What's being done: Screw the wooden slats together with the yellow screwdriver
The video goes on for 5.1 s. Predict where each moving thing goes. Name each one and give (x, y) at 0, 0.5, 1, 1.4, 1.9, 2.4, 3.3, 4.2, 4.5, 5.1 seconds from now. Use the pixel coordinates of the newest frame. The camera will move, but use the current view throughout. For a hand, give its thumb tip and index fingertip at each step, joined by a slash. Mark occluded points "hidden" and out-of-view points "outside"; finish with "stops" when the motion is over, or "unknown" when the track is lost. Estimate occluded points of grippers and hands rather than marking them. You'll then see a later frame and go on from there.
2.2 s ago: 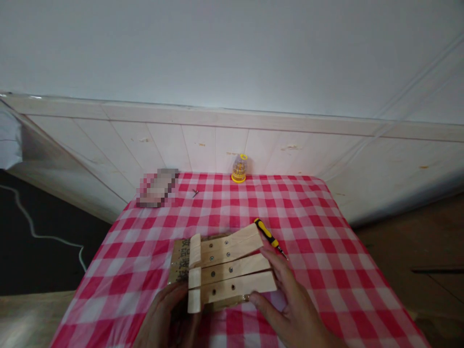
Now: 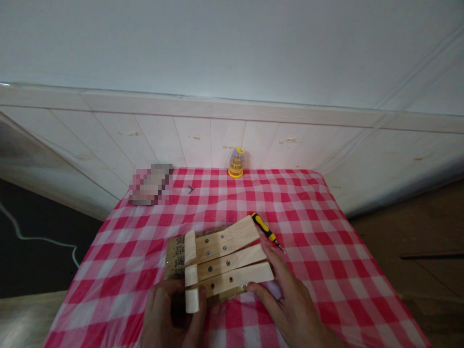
small dark screw: (191, 188) (191, 188) (191, 188) (191, 188) hidden hidden (229, 277) stops
left hand: (201, 290)/(186, 286) (203, 279)/(186, 282) (201, 277)/(181, 251) (202, 281)/(182, 250) (199, 286)/(183, 251) (199, 285)/(183, 250) (201, 291)/(184, 253) (196, 286)/(183, 254) (197, 289)/(182, 254) (199, 292)/(182, 255)
right hand: (256, 282)/(262, 242) (255, 281)/(260, 241) (267, 248)/(261, 217) (203, 189)/(203, 193) (186, 191)/(189, 183) (188, 199)/(189, 203) (238, 286)/(231, 286) (238, 289)/(230, 287) (237, 288)/(229, 287) (235, 285)/(229, 290)

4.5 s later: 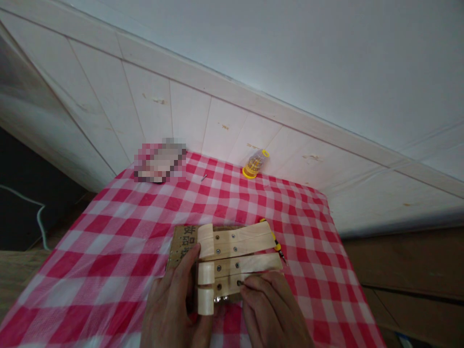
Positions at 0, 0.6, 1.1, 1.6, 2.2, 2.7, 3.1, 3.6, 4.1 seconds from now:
yellow and black screwdriver: (278, 245) (278, 245) (278, 245) (278, 245) (269, 233) (319, 290) outside outside outside
left hand: (205, 287)/(194, 247) (206, 292)/(195, 248) (206, 291)/(195, 248) (210, 289)/(193, 246) (210, 280)/(194, 241) (206, 278)/(184, 251) (217, 300)/(232, 277) (223, 306)/(231, 290) (233, 294)/(242, 286)
right hand: (250, 296)/(240, 293) (249, 293)/(239, 295) (245, 291)/(235, 297) (309, 295)/(299, 278) (265, 235)/(263, 229) (318, 275)/(311, 249) outside/(337, 315) outside/(337, 322) (318, 333)/(364, 336)

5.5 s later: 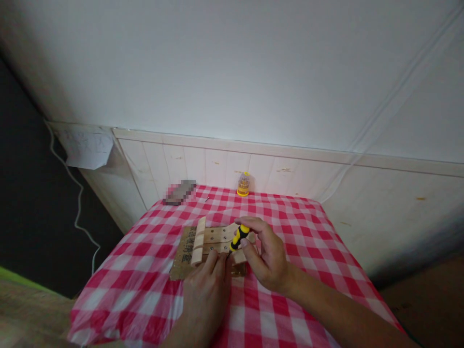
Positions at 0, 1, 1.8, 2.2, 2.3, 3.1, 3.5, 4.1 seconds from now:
right hand: (244, 240)/(241, 224) (238, 240)/(242, 228) (239, 238)/(242, 225) (235, 239)/(238, 225) (233, 239)/(235, 227) (239, 239)/(239, 228) (237, 240)/(237, 225) (240, 244)/(232, 225)

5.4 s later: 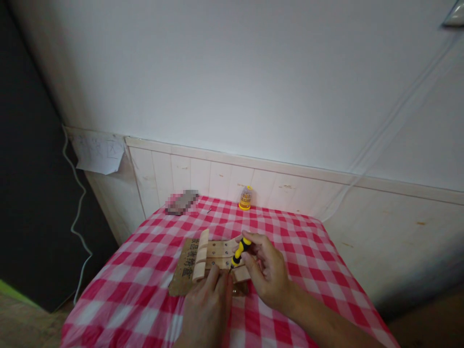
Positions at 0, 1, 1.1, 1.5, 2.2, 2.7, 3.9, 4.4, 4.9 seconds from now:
right hand: (245, 254)/(243, 236) (243, 255)/(240, 238) (245, 257)/(241, 239) (240, 255)/(242, 239) (240, 256)/(243, 241) (241, 248)/(244, 235) (237, 256)/(232, 245) (237, 251)/(234, 234) (240, 249)/(235, 231)

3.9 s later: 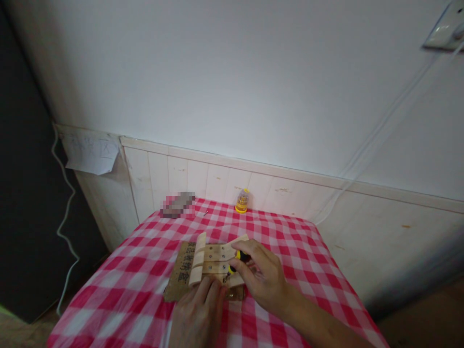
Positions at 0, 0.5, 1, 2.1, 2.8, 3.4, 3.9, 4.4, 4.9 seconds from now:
right hand: (235, 259)/(231, 249) (235, 254)/(232, 237) (238, 252)/(233, 234) (229, 256)/(234, 246) (237, 255)/(237, 243) (234, 254)/(237, 241) (241, 249)/(236, 235) (234, 252)/(242, 244) (241, 251)/(239, 238)

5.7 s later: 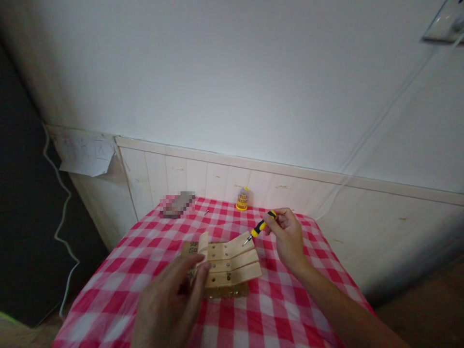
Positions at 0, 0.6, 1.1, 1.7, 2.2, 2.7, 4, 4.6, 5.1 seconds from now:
wooden slat assembly: (225, 265) (225, 265) (225, 265) (225, 265) (225, 265) (225, 265) (242, 282) stops
yellow and black screwdriver: (260, 228) (269, 228) (272, 240) (282, 244) (276, 250) (282, 247) (313, 343) (247, 261) (239, 267)
brown printed cardboard piece: (190, 250) (190, 250) (190, 250) (190, 250) (190, 250) (190, 264) (234, 240) stops
small dark screw: (228, 276) (228, 276) (228, 276) (228, 276) (228, 276) (228, 276) (231, 288) (231, 283) (230, 283)
small dark screw: (206, 213) hidden hidden (238, 221) (251, 241) (263, 245) hidden (229, 255) (223, 263)
left hand: (207, 266)/(203, 255) (209, 207)/(206, 212) (212, 204)/(208, 200) (237, 223)/(235, 223) (258, 244)/(243, 238) (201, 286)/(195, 254) (231, 242)/(236, 231) (229, 262)/(231, 245) (230, 263)/(229, 245)
right hand: (264, 213)/(271, 213) (271, 218)/(272, 223) (274, 227)/(275, 231) (276, 227)/(274, 225) (254, 247)/(250, 244) (264, 237)/(265, 246) (275, 324)/(277, 337) (237, 260)/(229, 259) (232, 264)/(221, 263)

